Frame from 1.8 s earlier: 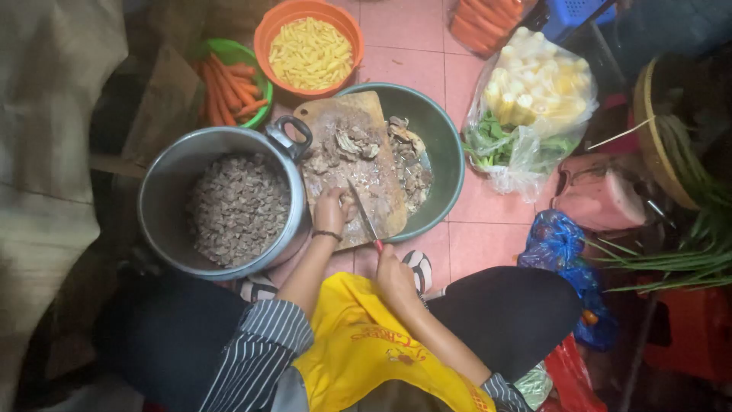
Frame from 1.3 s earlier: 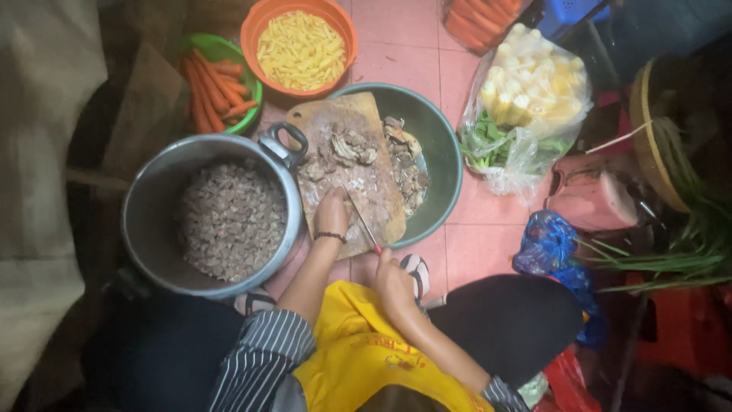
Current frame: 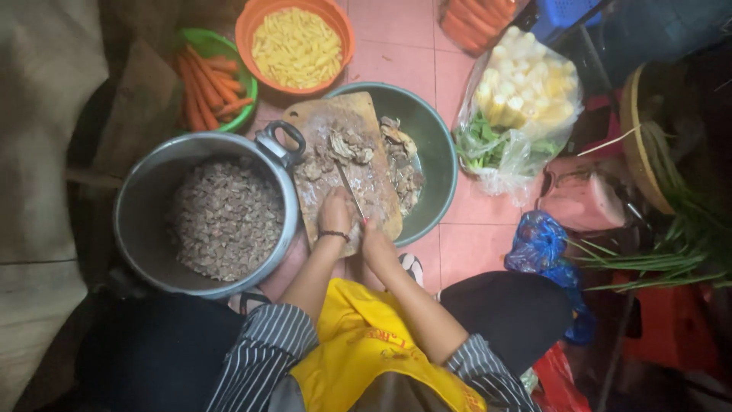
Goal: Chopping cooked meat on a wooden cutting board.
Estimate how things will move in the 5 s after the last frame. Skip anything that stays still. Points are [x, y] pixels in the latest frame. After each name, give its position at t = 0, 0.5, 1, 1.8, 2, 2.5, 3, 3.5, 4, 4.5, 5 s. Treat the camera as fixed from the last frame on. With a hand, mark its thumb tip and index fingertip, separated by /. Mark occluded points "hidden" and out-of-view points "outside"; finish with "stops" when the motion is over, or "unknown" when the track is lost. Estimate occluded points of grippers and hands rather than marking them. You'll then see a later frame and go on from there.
red-handled knife: [352, 195] [356, 206] [366, 220] [355, 223] [355, 223] [350, 215] [346, 212] [356, 226] [358, 233] [372, 232] [369, 230]
piece of cooked meat: [349, 203] [352, 209] [352, 221] [342, 210] [344, 210] [341, 209] [340, 209] [343, 205] [343, 203] [344, 208] [346, 213]
left hand: [348, 205]/[345, 196] [353, 214]/[351, 210] [354, 233]/[351, 226] [342, 213]/[335, 204] [339, 208]/[336, 203] [339, 208]/[336, 203] [339, 209]/[338, 206] [342, 206]/[337, 193] [337, 209]/[337, 204] [342, 216]/[349, 208] [351, 222]/[343, 210]
right hand: [369, 232]/[373, 219] [374, 241]/[373, 233] [379, 257]/[387, 251] [376, 274]/[379, 255] [374, 272]/[378, 257] [365, 251]/[369, 246] [354, 255]/[366, 243] [365, 273]/[375, 257] [373, 279]/[378, 264] [382, 274]/[390, 268] [380, 271]/[389, 264]

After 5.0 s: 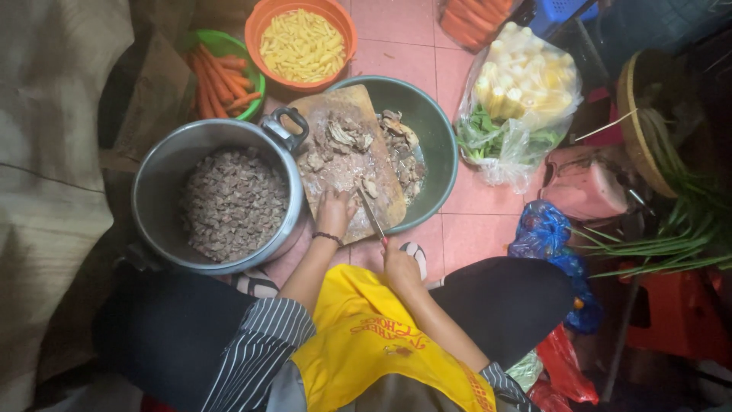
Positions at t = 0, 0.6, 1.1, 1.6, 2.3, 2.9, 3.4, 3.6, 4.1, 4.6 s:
red-handled knife: [372, 215] [367, 214] [365, 218] [361, 214] [349, 201] [357, 218] [346, 211] [356, 217] [344, 209] [354, 226]
piece of cooked meat: [349, 199] [342, 196] [346, 198] [345, 196] [340, 198] [339, 202] [334, 203] stops
left hand: [354, 208]/[346, 197] [342, 205]/[338, 184] [348, 204]/[345, 194] [349, 207]/[345, 197] [345, 206]/[340, 199] [346, 208]/[337, 200] [340, 208]/[335, 200] [339, 208]/[333, 199] [336, 207]/[334, 201] [331, 201]/[328, 191]
right hand: [383, 254]/[392, 248] [383, 257]/[390, 246] [383, 252]/[387, 249] [374, 254]/[382, 242] [361, 234]/[369, 229] [376, 252]/[383, 249] [358, 245]/[365, 235] [371, 262]/[377, 247] [358, 245]/[364, 236] [364, 264]/[371, 254]

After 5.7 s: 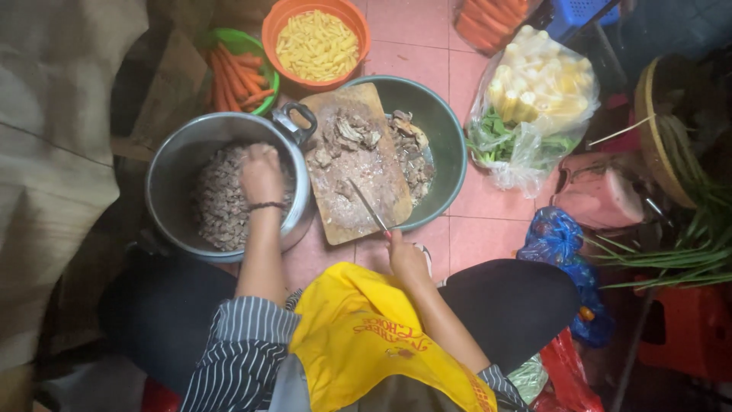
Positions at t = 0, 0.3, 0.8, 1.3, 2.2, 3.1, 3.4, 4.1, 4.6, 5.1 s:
red-handled knife: [371, 209] [378, 210] [369, 213] [368, 210] [369, 212] [363, 214] [360, 219] [422, 195] [405, 202] [401, 209]
pale slice of cooked meat: hidden hidden [349, 190] [349, 189] [347, 191] [342, 192] [336, 192] [363, 184] [343, 191] hidden
left hand: [276, 149]/[267, 145] [327, 182]/[333, 178] [356, 195]/[351, 191] [352, 194]/[349, 188] [350, 195]/[346, 190] [343, 196]/[340, 191] [336, 190]/[336, 182] [365, 197]/[368, 192] [347, 200]/[349, 198] [346, 184]/[348, 184]
right hand: [389, 245]/[396, 238] [392, 245]/[397, 242] [380, 255]/[391, 249] [381, 243]/[385, 242] [382, 252]/[391, 244] [381, 244]/[385, 237] [370, 253]/[380, 247] [429, 236]/[435, 229] [420, 237]/[428, 232] [420, 242]/[425, 237]

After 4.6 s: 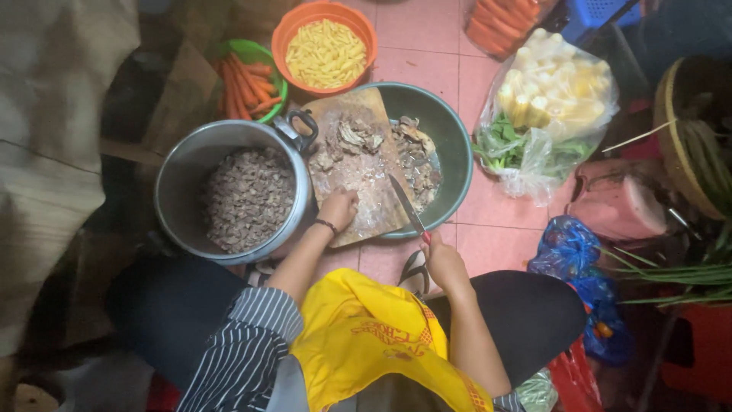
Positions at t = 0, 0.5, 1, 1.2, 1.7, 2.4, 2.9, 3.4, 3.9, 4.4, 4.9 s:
red-handled knife: [409, 208] [405, 215] [386, 234] [396, 224] [386, 241] [384, 221] [388, 218] [372, 217] [372, 223] [382, 206] [378, 207]
small brown chunk of cooked meat: [323, 161] [323, 161] [349, 162] [354, 168] [365, 183] [360, 195] [357, 203] [354, 201] [356, 202] [365, 205] [353, 201]
left hand: [353, 205]/[355, 203] [351, 190]/[353, 189] [357, 170]/[356, 156] [340, 161]/[331, 142] [340, 152]/[337, 136] [352, 171]/[349, 166] [351, 196]/[353, 181] [356, 201]/[351, 194] [355, 202]/[351, 195] [358, 199]/[357, 196] [356, 197]/[345, 188]
right hand: [423, 245]/[432, 240] [423, 250]/[429, 245] [410, 263]/[415, 255] [416, 256]/[423, 249] [414, 266]/[418, 259] [405, 252]/[411, 245] [403, 254]/[411, 250] [385, 254]/[392, 252] [382, 258]/[390, 255] [390, 238]/[397, 236] [386, 240]/[394, 239]

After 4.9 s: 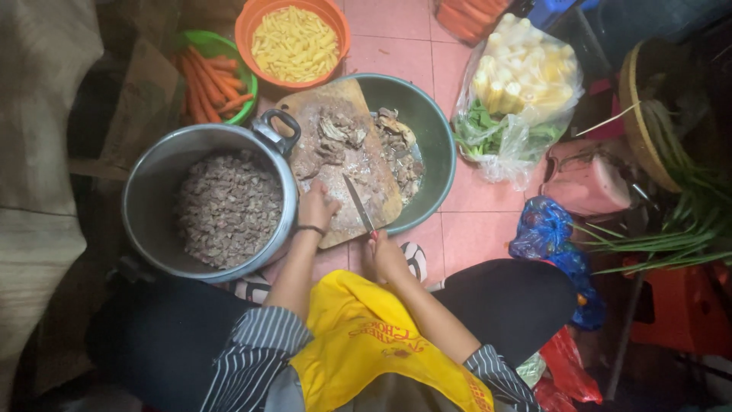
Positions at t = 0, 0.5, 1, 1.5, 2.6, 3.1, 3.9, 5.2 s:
red-handled knife: [360, 207] [351, 214] [339, 199] [362, 216] [350, 204] [340, 198] [337, 203] [349, 210]
right hand: [371, 241]/[379, 238] [368, 249]/[377, 244] [355, 233]/[359, 226] [378, 253]/[386, 246] [367, 235]/[375, 232] [355, 228]/[363, 225] [350, 235]/[357, 229] [369, 242]/[378, 239]

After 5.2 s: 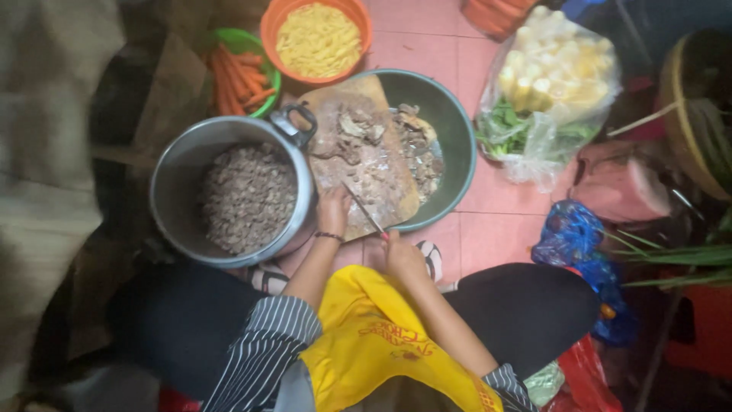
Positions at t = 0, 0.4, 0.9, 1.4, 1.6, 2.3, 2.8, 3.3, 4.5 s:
red-handled knife: [365, 211] [360, 210] [418, 188] [436, 178] [438, 182] [404, 193] [382, 210] [377, 204] [373, 200]
small brown chunk of cooked meat: [347, 198] [349, 196] [375, 186] [376, 173] [298, 149] hidden hidden hidden hidden
dark strip of cooked meat: [344, 151] [344, 151] [344, 151] [344, 151] [344, 151] [354, 163] [364, 184] [352, 194] [351, 188]
left hand: [348, 199]/[346, 195] [349, 197]/[346, 192] [384, 194]/[369, 169] [378, 180]/[380, 170] [307, 150]/[308, 150] [347, 171]/[348, 170] [353, 186]/[351, 185] [352, 194]/[354, 192] [355, 195]/[355, 192]
right hand: [384, 243]/[393, 240] [371, 238]/[380, 233] [435, 230]/[439, 220] [448, 218]/[454, 214] [451, 220]/[456, 214] [425, 226]/[429, 224] [409, 243]/[411, 231] [395, 232]/[400, 231] [395, 238]/[401, 235]

